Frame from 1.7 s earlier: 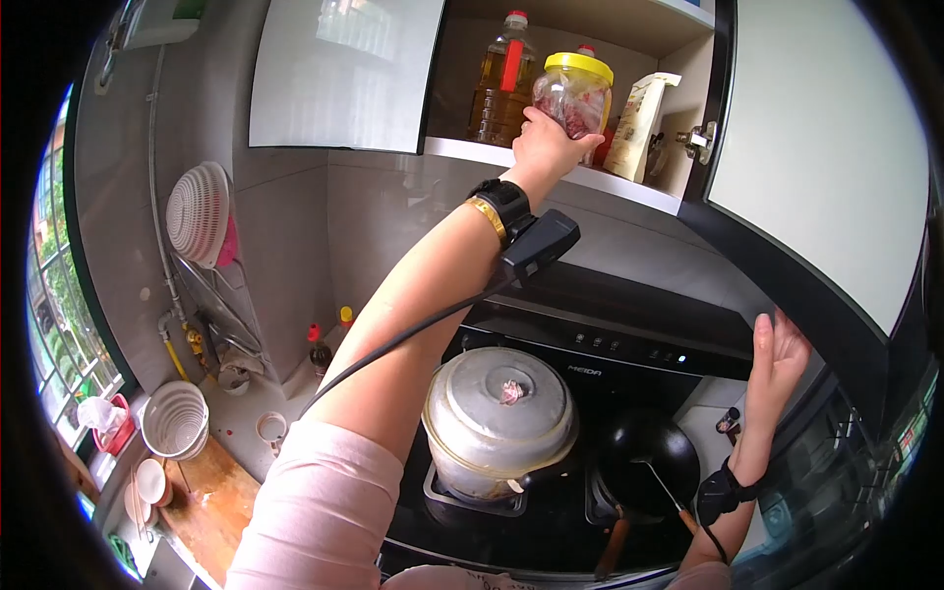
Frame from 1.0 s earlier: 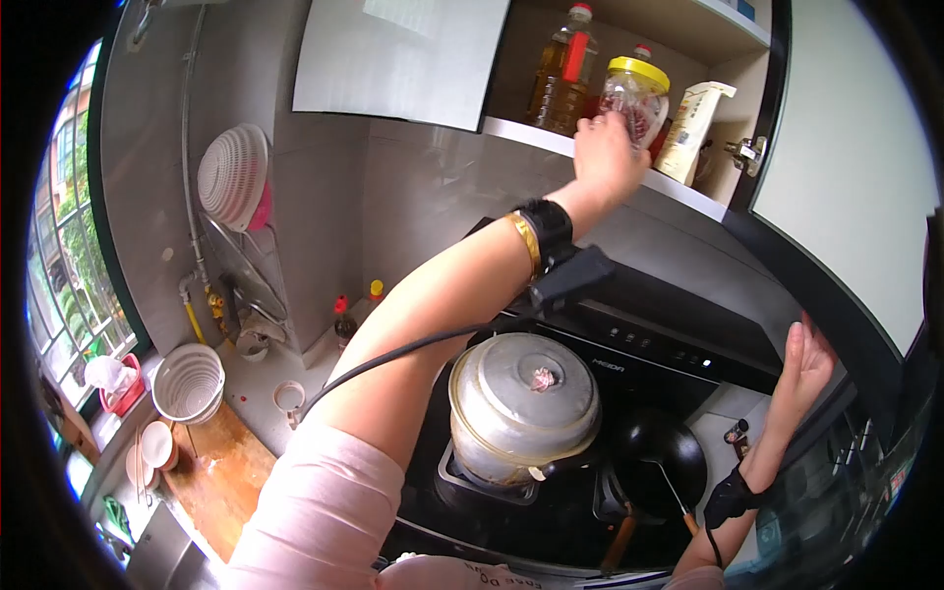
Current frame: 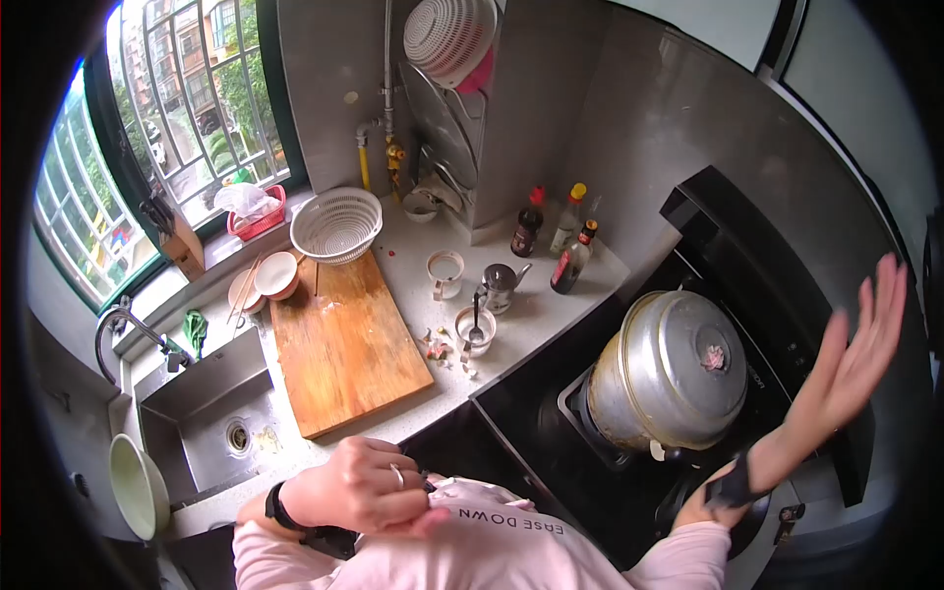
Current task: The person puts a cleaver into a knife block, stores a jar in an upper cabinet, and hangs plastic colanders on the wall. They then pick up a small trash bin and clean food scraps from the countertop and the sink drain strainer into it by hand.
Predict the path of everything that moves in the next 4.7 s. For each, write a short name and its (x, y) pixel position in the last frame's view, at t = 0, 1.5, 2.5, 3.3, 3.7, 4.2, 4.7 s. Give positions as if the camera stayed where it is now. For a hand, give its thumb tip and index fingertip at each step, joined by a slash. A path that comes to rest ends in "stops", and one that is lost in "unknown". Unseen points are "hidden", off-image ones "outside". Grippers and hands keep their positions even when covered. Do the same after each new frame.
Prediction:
white seasoning cup with spoon: (475, 327) (475, 327) (485, 322) (528, 301) stops
white plastic colander: (336, 224) (336, 224) (336, 224) (336, 224) (336, 224) (336, 233) (214, 375)
left hand: (445, 511)/(398, 505) (260, 391)/(265, 421) (279, 394)/(276, 424) (273, 426)/(274, 453) (256, 441)/(262, 467) (235, 474)/(237, 485) (227, 429)/(241, 416)
right hand: (847, 313)/(891, 271) (459, 430)/(461, 440) (471, 362)/(478, 364) (528, 333)/(536, 335) (361, 283)/(370, 248) (343, 269)/(339, 263) (260, 430)/(243, 423)

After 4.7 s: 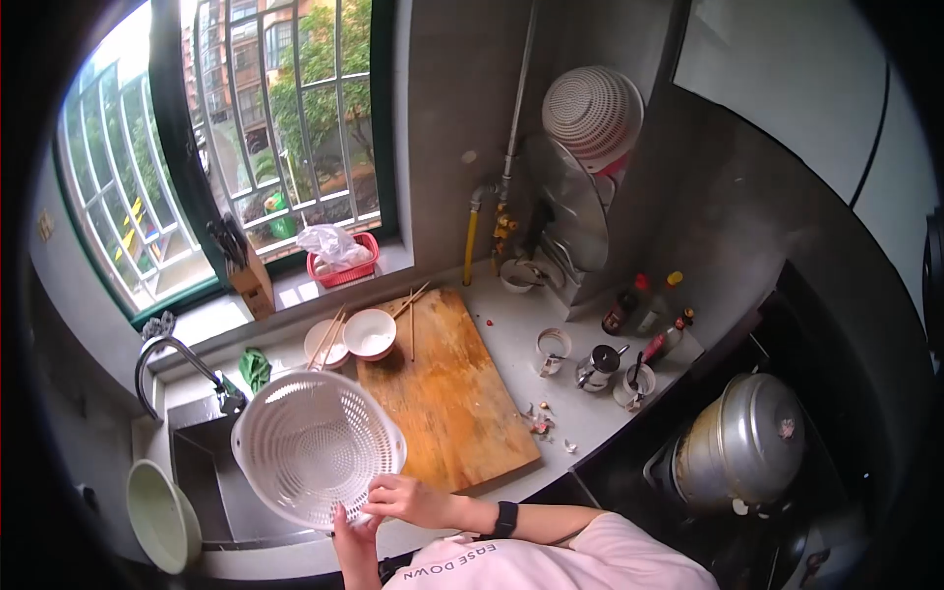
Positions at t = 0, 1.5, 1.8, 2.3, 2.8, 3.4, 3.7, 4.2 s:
white plastic colander: (317, 448) (251, 503) (249, 518) (250, 523) (239, 523) (295, 446) (335, 444) (310, 462)
white plastic colander: (593, 115) (599, 113) (593, 110) (588, 109) (593, 92) (368, 331) (343, 432) (315, 456)
pink plastic colander: (617, 162) (617, 162) (617, 162) (617, 162) (617, 162) (617, 162) (617, 162) (598, 134)
left hand: (336, 510)/(348, 493) (273, 544)/(255, 540) (272, 562)/(254, 561) (283, 586)/(267, 587) (284, 579)/(280, 567) (345, 514)/(338, 493) (359, 504)/(365, 485) (341, 518)/(341, 502)
right hand: (386, 515)/(366, 509) (609, 138)/(632, 137) (600, 123)/(627, 129) (603, 116)/(620, 123) (633, 98)/(627, 94) (464, 407)/(458, 392) (433, 474)/(404, 454) (626, 151)/(631, 146)

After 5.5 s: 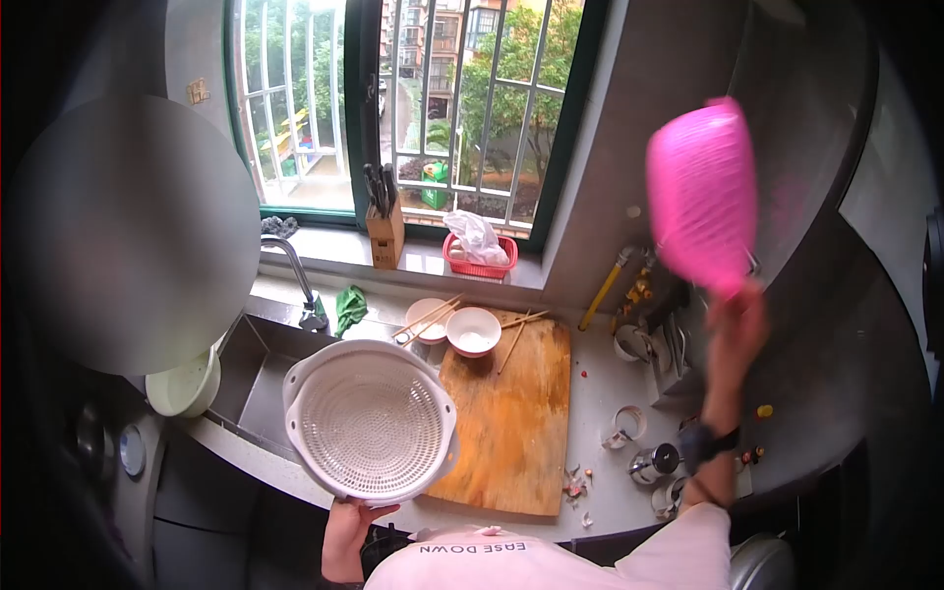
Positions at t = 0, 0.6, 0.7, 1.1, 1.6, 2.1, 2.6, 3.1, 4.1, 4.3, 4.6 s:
white plastic colander: (369, 423) (369, 444) (356, 444) (278, 421) (347, 440) (350, 414) (787, 165) (766, 217) (761, 248) stops
white plastic colander: (372, 422) (371, 447) (357, 445) (280, 426) (345, 448) (362, 420) (804, 175) (779, 223) hidden hidden hidden
pink plastic colander: (704, 196) (376, 457) (365, 459) (284, 439) (403, 427) (673, 345) (847, 238) (806, 248) hidden hidden hidden
left hand: (357, 480)/(373, 470) (358, 500)/(369, 490) (347, 506)/(354, 492) (291, 524)/(258, 472) (273, 496)/(272, 482) (265, 476)/(269, 496) (294, 478)/(307, 504) (300, 488)/(315, 519) (304, 462)/(310, 495) (301, 451)/(304, 485) (321, 443)/(317, 476)
right hand: (719, 293)/(719, 293) (406, 511)/(398, 497) (394, 511)/(387, 500) (320, 494)/(310, 481) (371, 438)/(365, 435) (384, 433)/(373, 414) (820, 240)/(808, 212) (791, 250)/(788, 236) (504, 447)/(487, 471) (470, 452)/(469, 470) (516, 475)/(509, 478)

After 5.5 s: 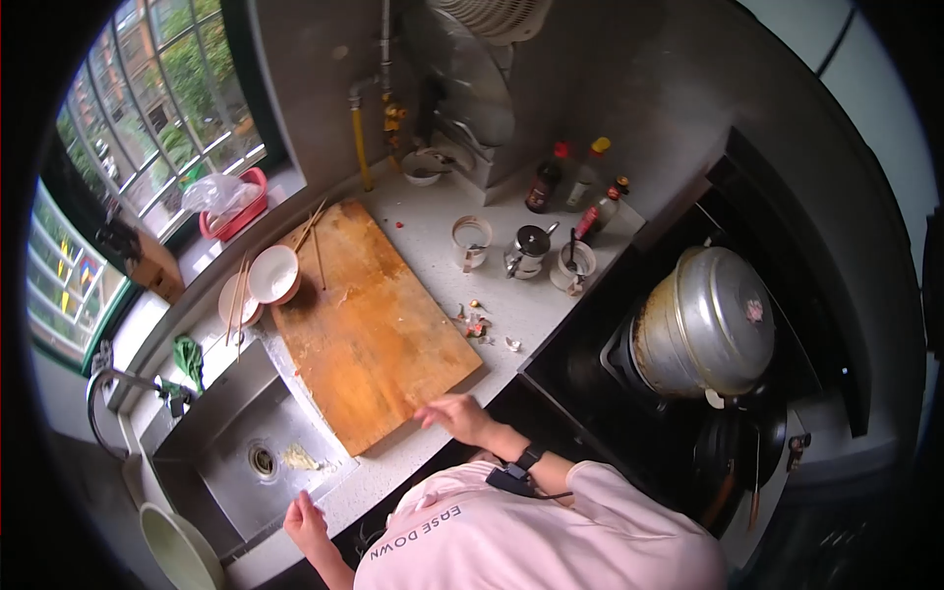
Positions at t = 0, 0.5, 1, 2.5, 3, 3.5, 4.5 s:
small trash bin with plastic liner: hidden (619, 563) (619, 563) (619, 563) (619, 563) (610, 561) outside
left hand: (292, 490)/(313, 514) (328, 464)/(328, 488) (446, 506)/(430, 525) (663, 582)/(659, 585) outside outside outside
right hand: (428, 407)/(429, 415) (443, 469)/(443, 469) (507, 551)/(511, 541) outside (620, 589)/(617, 589) (587, 563)/(583, 566) outside

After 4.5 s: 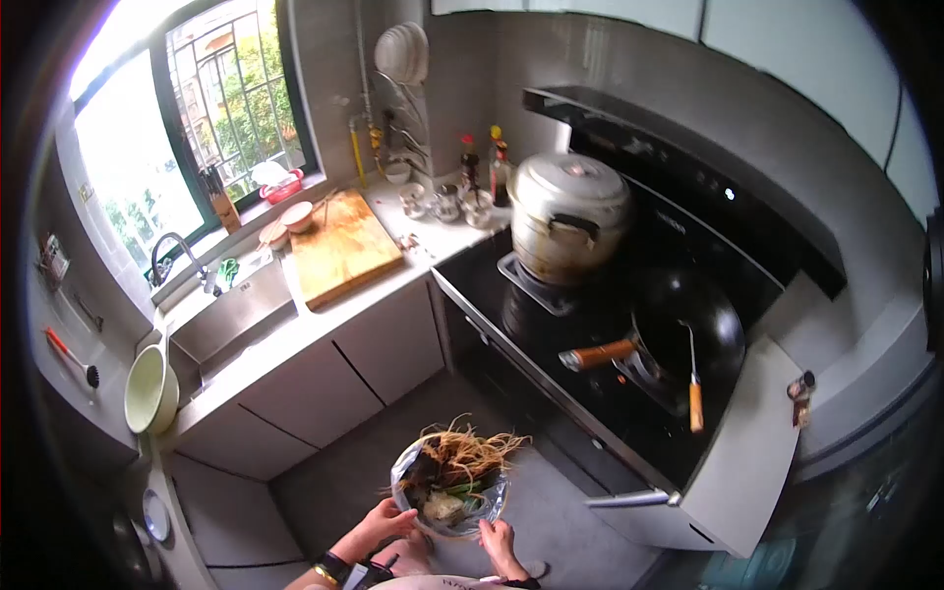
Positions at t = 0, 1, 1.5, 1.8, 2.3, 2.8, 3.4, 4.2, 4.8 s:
small trash bin with plastic liner: (451, 481) (248, 355) (231, 332) (235, 315) (261, 291) (276, 269) (278, 274) stops
garlic peel scraps: (432, 255) (432, 255) (432, 255) (432, 253) (417, 238) (299, 221) hidden hidden hidden
small pile of vegetable scraps: (409, 242) (409, 242) (409, 242) (409, 242) (409, 242) (409, 242) (408, 243) (405, 233) (292, 303)
left hand: (412, 512)/(402, 507) (213, 402)/(210, 404) (199, 368)/(197, 371) (199, 347)/(197, 349) (227, 319)/(226, 320) (244, 291)/(242, 289) (243, 297)/(241, 296) stops
right hand: (481, 519)/(480, 531) (386, 325)/(391, 325) (420, 258)/(420, 246) (431, 255)/(429, 250) (417, 234)/(420, 232) (307, 216)/(299, 206) (408, 230)/(409, 224) (399, 226)/(398, 223) (303, 239)/(294, 235)

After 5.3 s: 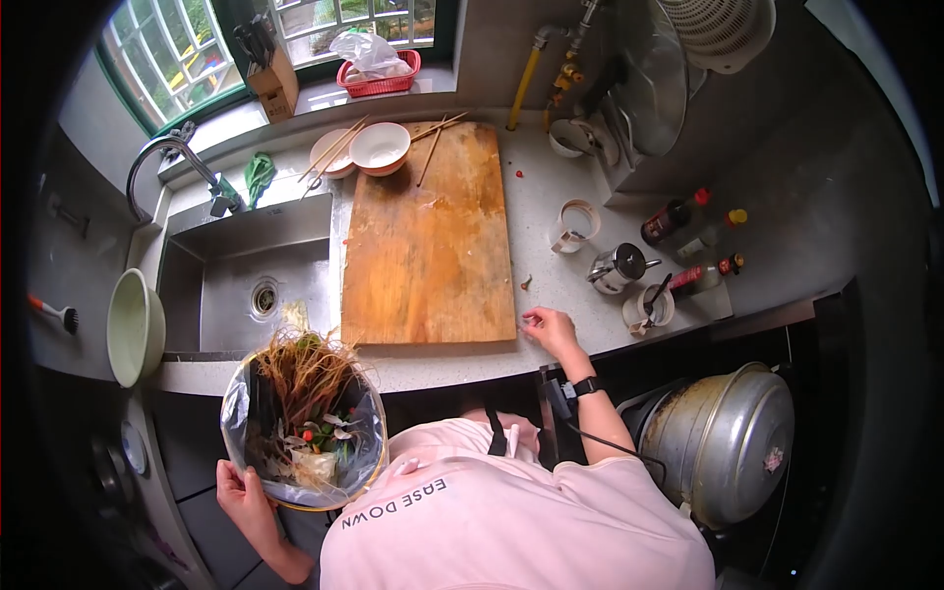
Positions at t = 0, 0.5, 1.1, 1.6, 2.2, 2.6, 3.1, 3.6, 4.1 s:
small trash bin with plastic liner: (304, 425) (303, 429) (296, 437) (264, 428) (252, 424) (252, 423) (252, 416) (259, 412) (254, 427)
small red food scrap: (519, 173) (519, 173) (519, 173) (519, 173) (519, 173) (519, 172) (516, 160) (381, 162) hidden
left hand: (247, 466)/(246, 479) (246, 473)/(247, 484) (247, 474)/(245, 487) (217, 459)/(215, 470) (212, 471)/(210, 479) (219, 489)/(221, 500) (216, 481)/(220, 493) (221, 473)/(221, 481) (216, 480)/(217, 490)
right hand: (527, 324)/(529, 316) (526, 286)/(530, 282) (321, 411)/(310, 407) (282, 452)/(285, 444) (494, 188)/(515, 184) (518, 180)/(529, 167) (515, 162)/(523, 149) (368, 177)/(375, 152) (278, 361)/(260, 327)

